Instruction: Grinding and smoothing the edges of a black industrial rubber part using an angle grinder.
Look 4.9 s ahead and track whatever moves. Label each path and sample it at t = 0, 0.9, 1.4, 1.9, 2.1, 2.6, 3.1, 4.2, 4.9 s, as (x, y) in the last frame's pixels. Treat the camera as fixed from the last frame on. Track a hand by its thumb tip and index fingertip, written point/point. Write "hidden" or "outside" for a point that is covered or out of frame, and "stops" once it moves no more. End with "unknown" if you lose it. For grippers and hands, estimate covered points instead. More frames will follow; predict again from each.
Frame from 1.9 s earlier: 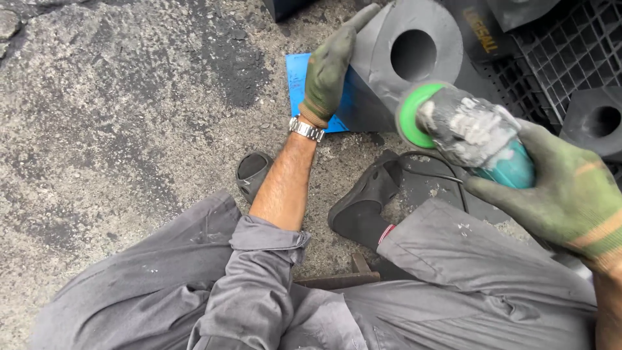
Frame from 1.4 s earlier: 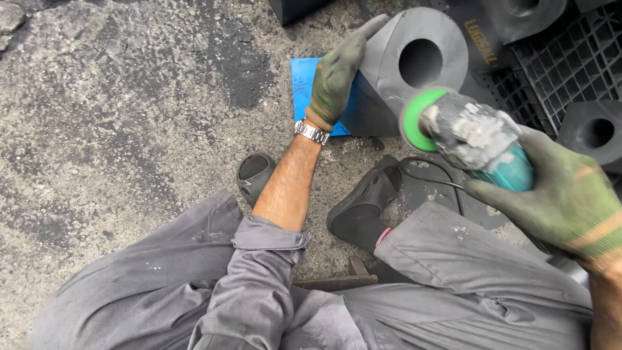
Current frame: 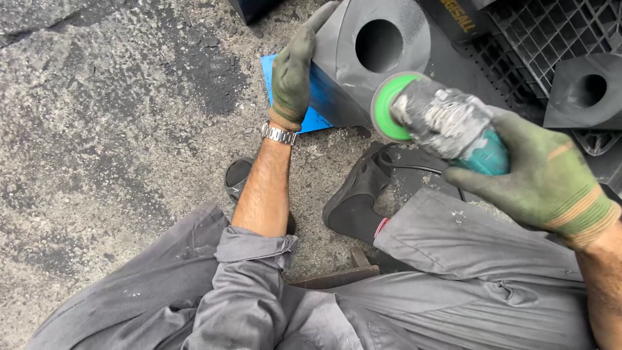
teal angle grinder with green disc: (461, 134) (486, 131) (478, 134) (445, 125) (473, 130) (476, 133) (453, 116) (563, 134) (473, 153)
left hand: (301, 33)/(328, 5) (300, 35)/(328, 6) (302, 34)/(328, 6) (307, 33)/(333, 7) (310, 32)/(335, 6) (313, 33)/(336, 7) (311, 32)/(336, 6) (378, 91)/(368, 82) (478, 206)/(451, 189)
right hand: (455, 175)/(477, 109) (463, 172)/(495, 105) (461, 174)/(491, 109) (441, 171)/(467, 101) (457, 175)/(481, 108) (459, 174)/(490, 108) (442, 162)/(469, 97) (552, 150)/(549, 113) (474, 172)/(441, 162)

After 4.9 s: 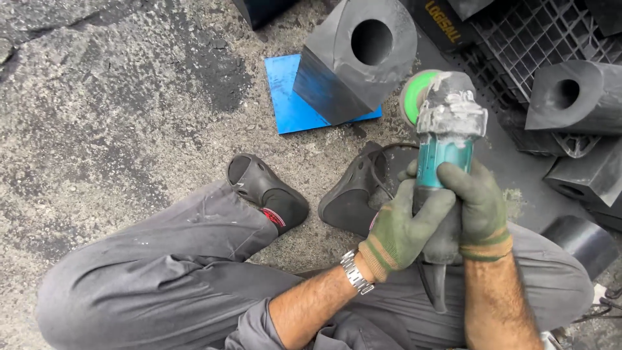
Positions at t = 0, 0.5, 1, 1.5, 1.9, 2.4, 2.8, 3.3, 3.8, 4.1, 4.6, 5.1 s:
teal angle grinder with green disc: (446, 154) (418, 152) (433, 151) (407, 151) (406, 147) (420, 139) (414, 135) (423, 142) (478, 161) (500, 165) (482, 179) (420, 176)
black rubber block with round bore: (357, 58) (357, 58) (357, 58) (357, 58) (357, 58) (357, 58) (357, 58) (357, 58) (357, 58) (357, 58) (359, 68) (342, 81)
left hand: (449, 198)/(430, 188) (419, 190)/(414, 183) (425, 190)/(421, 182) (407, 190)/(414, 179) (407, 185)/(412, 174) (412, 178)/(419, 169) (404, 173)/(414, 165) (408, 176)/(415, 171) (411, 166)/(401, 155) (416, 161)/(414, 117) (347, 111)/(362, 74) (316, 60)/(313, 24)
right hand: (446, 169)/(420, 162) (420, 165)/(404, 154) (422, 163)/(407, 155) (409, 168)/(396, 157) (406, 162)/(397, 150) (408, 152)/(396, 143) (400, 149)/(393, 134) (412, 148)/(401, 135) (472, 172)/(455, 151) (517, 173)/(476, 161) (488, 188)/(460, 167) (412, 185)/(402, 168)

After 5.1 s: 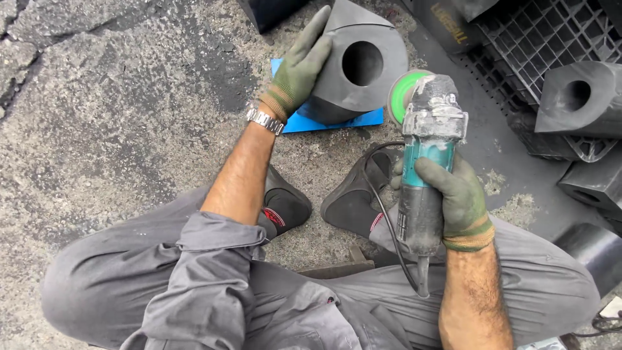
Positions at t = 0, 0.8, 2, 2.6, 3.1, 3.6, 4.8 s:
teal angle grinder with green disc: (430, 156) (402, 157) (370, 143) (358, 134) (377, 143) (391, 145) (350, 110)
black rubber block with round bore: (354, 66) (359, 70) (366, 67) (371, 58) (368, 59) (366, 61) (371, 57)
left hand: (329, 44)/(327, 9) (331, 46)/(334, 16) (327, 50)/(331, 24) (319, 61)/(330, 40) (316, 64)/(326, 44) (315, 62)/(325, 43) (322, 65)/(329, 44)
right hand: (421, 163)/(412, 149) (389, 167)/(388, 154) (368, 153)/(362, 148) (351, 145)/(351, 136) (365, 157)/(361, 148) (380, 154)/(372, 149) (344, 123)/(340, 123)

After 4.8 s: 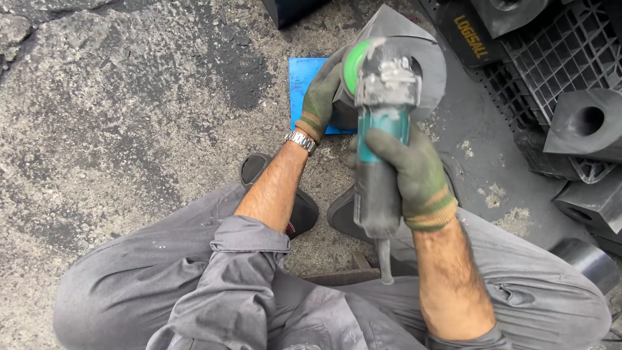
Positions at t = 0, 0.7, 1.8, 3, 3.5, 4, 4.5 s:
teal angle grinder with green disc: (383, 128) (441, 196) (474, 197) (433, 180) (453, 182) (447, 187) (429, 188)
black rubber block with round bore: (393, 68) (390, 74) (399, 79) (380, 81) (378, 78) (378, 81) (385, 78)
left hand: (342, 73)/(350, 51) (342, 66)/(352, 49) (383, 102)/(358, 72) (373, 70)/(376, 25) (373, 65)/(376, 22) (373, 66)/(379, 25) (366, 42)/(367, 25)
right hand: (379, 143)/(368, 138) (430, 204)/(416, 187) (489, 200)/(454, 186) (435, 186)/(415, 176) (449, 189)/(428, 176) (449, 192)/(425, 182) (437, 191)/(417, 174)

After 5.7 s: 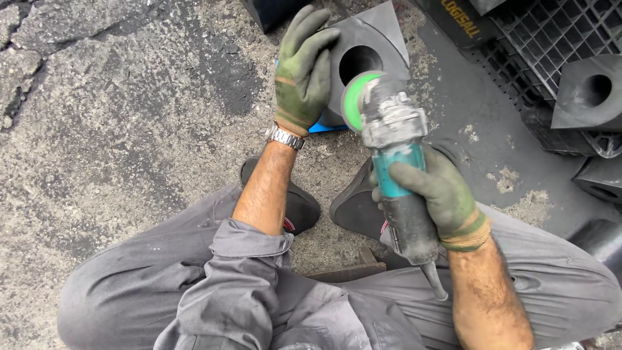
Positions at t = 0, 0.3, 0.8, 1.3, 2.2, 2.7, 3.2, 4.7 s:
teal angle grinder with green disc: (399, 163) (467, 151) (417, 178) (402, 164) (385, 140) (386, 137) (384, 155) (442, 156)
black rubber block with round bore: (358, 64) (361, 70) (350, 65) (352, 64) (365, 62) (372, 61) (372, 59) (352, 75)
left hand: (324, 50)/(336, 32) (343, 58)/(319, 20) (336, 52)/outside (338, 26)/outside (304, 30)/(310, 7) (315, 43)/(301, 13) (317, 42)/(310, 10) (341, 46)/(335, 16)
right hand: (404, 166)/(388, 160) (470, 153)/(443, 146) (422, 186)/(404, 166) (402, 170)/(390, 156) (390, 147)/(377, 134) (386, 146)/(375, 138) (386, 163)/(377, 150) (430, 166)/(417, 156)

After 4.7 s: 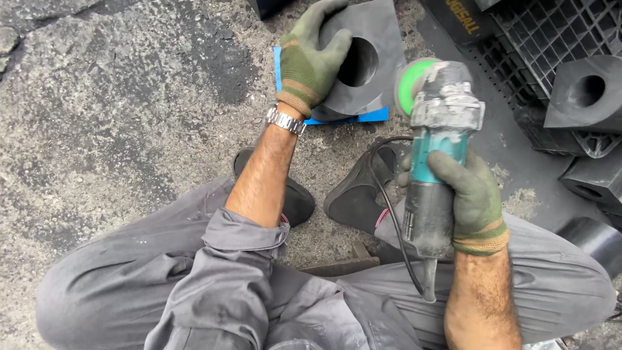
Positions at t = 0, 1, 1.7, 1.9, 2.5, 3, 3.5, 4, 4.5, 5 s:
teal angle grinder with green disc: (440, 149) (424, 163) (403, 177) (435, 165) (407, 178) (419, 175) (459, 167) (413, 176) (393, 158) (405, 168)
left hand: (342, 32)/outside (342, 29)/(338, 5) (342, 29)/(335, 5) (343, 30)/(335, 5) (344, 29)/(344, 3) (344, 23)/(345, 1) (347, 33)/outside (349, 34)/outside (356, 31)/outside (355, 34)/outside
right hand: (429, 158)/(415, 148) (417, 175)/(406, 154) (401, 190)/(392, 165) (427, 174)/(412, 163) (404, 187)/(397, 164) (415, 189)/(404, 164) (467, 175)/(442, 157) (411, 183)/(395, 166) (393, 171)/(386, 153) (400, 179)/(393, 165)

